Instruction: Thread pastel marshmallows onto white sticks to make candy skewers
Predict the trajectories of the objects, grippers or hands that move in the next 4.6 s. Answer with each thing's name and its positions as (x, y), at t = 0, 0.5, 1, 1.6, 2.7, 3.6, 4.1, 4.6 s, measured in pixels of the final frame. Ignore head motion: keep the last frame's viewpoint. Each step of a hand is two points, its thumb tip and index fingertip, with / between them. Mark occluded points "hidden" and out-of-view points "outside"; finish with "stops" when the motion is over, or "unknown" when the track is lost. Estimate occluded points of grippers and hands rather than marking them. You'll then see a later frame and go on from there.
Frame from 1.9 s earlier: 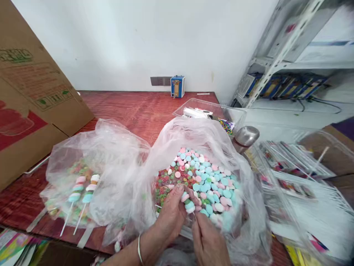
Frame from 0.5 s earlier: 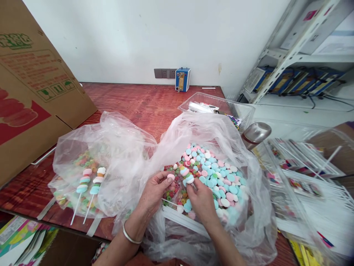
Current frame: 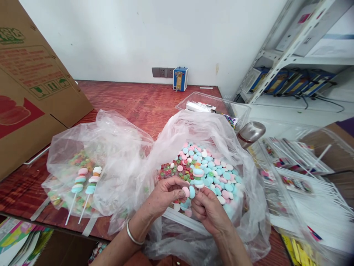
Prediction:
marshmallow candy skewer on white stick: (199, 178) (193, 181) (190, 183) (200, 180) (194, 202) (190, 192) (180, 210) (159, 212)
pink and blue marshmallow: (186, 192) (189, 198) (189, 201) (190, 191) (182, 178) (185, 176) (171, 195) hidden
left hand: (188, 192)/(188, 187) (189, 198)/(193, 194) (191, 203)/(194, 193) (194, 199)/(191, 186) (185, 184)/(184, 173) (181, 180)/(184, 168) (173, 183)/(177, 189) (148, 188)/(158, 191)
right hand: (193, 190)/(195, 195) (188, 192)/(193, 198) (184, 196)/(188, 200) (193, 188)/(190, 180) (198, 211)/(190, 219) (189, 203)/(182, 208) (186, 240)/(183, 217) (158, 231)/(156, 221)

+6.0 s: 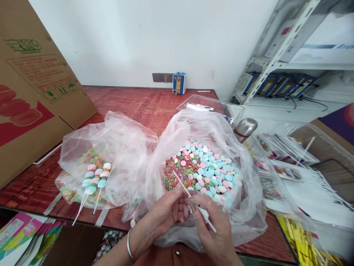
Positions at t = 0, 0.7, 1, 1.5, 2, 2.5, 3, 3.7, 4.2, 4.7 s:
white skewer stick with candies: (191, 197) (207, 185) (221, 190) (190, 171) (196, 170) (193, 172) (191, 180) (193, 182) (195, 182) (193, 178)
pink and blue marshmallow: hidden hidden hidden (179, 170) (188, 172) (183, 168) (183, 169) (194, 184) hidden hidden
left hand: (183, 187)/(191, 197) (195, 174)/(198, 173) (199, 171)/(204, 173) (183, 170)/(181, 167) (187, 173)/(188, 168) (187, 170)/(186, 164) (189, 172)/(185, 164) (191, 187)/(198, 178) (179, 173)/(184, 171) (178, 172)/(185, 168)
right hand: (196, 206)/(190, 203) (210, 194)/(201, 191) (225, 197)/(217, 196) (193, 176)/(192, 178) (192, 173)/(192, 176) (198, 179)/(191, 181) (199, 189)/(193, 188) (197, 187)/(193, 193) (201, 187)/(199, 192) (198, 183)/(197, 190)

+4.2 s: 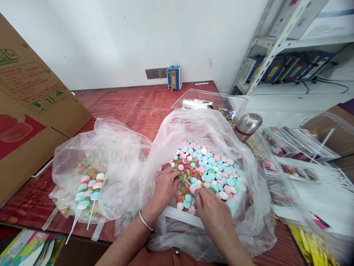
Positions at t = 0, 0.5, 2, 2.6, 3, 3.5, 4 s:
white skewer stick with candies: (194, 188) (191, 184) (195, 186) (192, 182) (200, 187) (198, 175) (182, 151)
left hand: (177, 178)/(182, 175) (175, 178)/(183, 172) (182, 172)/(184, 174) (189, 176)/(188, 173) (198, 184)/(196, 185) (181, 166)/(186, 167) (177, 161)/(178, 159)
right hand: (200, 194)/(198, 199) (196, 189)/(195, 196) (201, 191)/(200, 198) (202, 192)/(196, 191) (201, 193)/(197, 199) (198, 179)/(196, 187) (185, 156)/(183, 156)

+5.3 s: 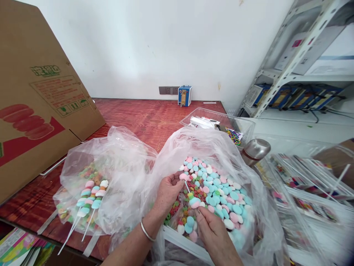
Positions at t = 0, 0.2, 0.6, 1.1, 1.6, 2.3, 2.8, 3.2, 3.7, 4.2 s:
white skewer stick with candies: (192, 199) (195, 200) (195, 200) (195, 199) (193, 202) (197, 199) (198, 198) (197, 199) (198, 200) (201, 198)
pink and white marshmallow: (184, 177) (186, 179) (188, 181) (189, 185) (190, 196) hidden hidden hidden hidden hidden
left hand: (189, 179)/(186, 174) (190, 181)/(187, 175) (191, 185)/(189, 179) (193, 189)/(192, 182) (181, 202)/(189, 189) (180, 184)/(184, 184) (177, 182)/(181, 182) (181, 183)/(182, 183) (183, 183)/(182, 183) (183, 183)/(186, 183)
right hand: (195, 210)/(195, 224) (195, 207)/(192, 217) (194, 206)/(191, 215) (194, 205)/(191, 215) (195, 208)/(195, 220) (204, 210)/(204, 223) (205, 210)/(205, 222) (205, 210)/(204, 222) (206, 211)/(207, 225) (208, 210)/(206, 220)

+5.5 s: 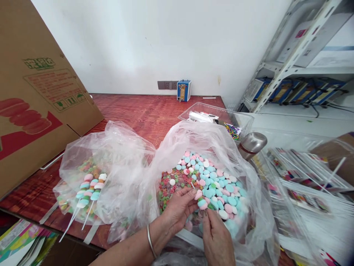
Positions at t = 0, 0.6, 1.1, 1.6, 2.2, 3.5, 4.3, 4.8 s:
white skewer stick with candies: (201, 200) (197, 196) (195, 194) (194, 195) (197, 194) (201, 187) (177, 161) (194, 169)
left hand: (200, 190)/(199, 192) (174, 176)/(177, 178) (180, 177)/(184, 177) (187, 179)/(185, 177) (190, 183)/(189, 182) (183, 161)/(182, 158) (163, 161)/(166, 165) (184, 174)/(187, 171)
right hand: (203, 213)/(197, 216) (203, 207)/(199, 216) (202, 206)/(199, 215) (201, 207)/(198, 216) (203, 209)/(196, 209) (202, 197)/(198, 207) (182, 169)/(180, 167) (186, 177)/(187, 170)

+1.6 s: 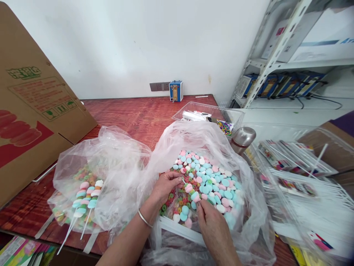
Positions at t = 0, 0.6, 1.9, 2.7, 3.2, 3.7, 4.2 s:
white skewer stick with candies: (192, 193) (194, 191) (198, 184) (174, 161) (190, 167) (192, 168) (188, 188)
blue and white marshmallow: hidden hidden hidden hidden (180, 173) (181, 175) (173, 168)
left hand: (184, 178)/(183, 176) (187, 181)/(186, 180) (179, 161)/(178, 158) (160, 162)/(163, 165) (180, 173)/(183, 169) (184, 176)/(184, 171) (176, 169)/(174, 166)
right hand: (199, 204)/(197, 213) (201, 206)/(195, 207) (200, 194)/(197, 204) (179, 169)/(178, 167) (182, 176)/(184, 169) (185, 175)/(185, 174) (187, 199)/(185, 208)

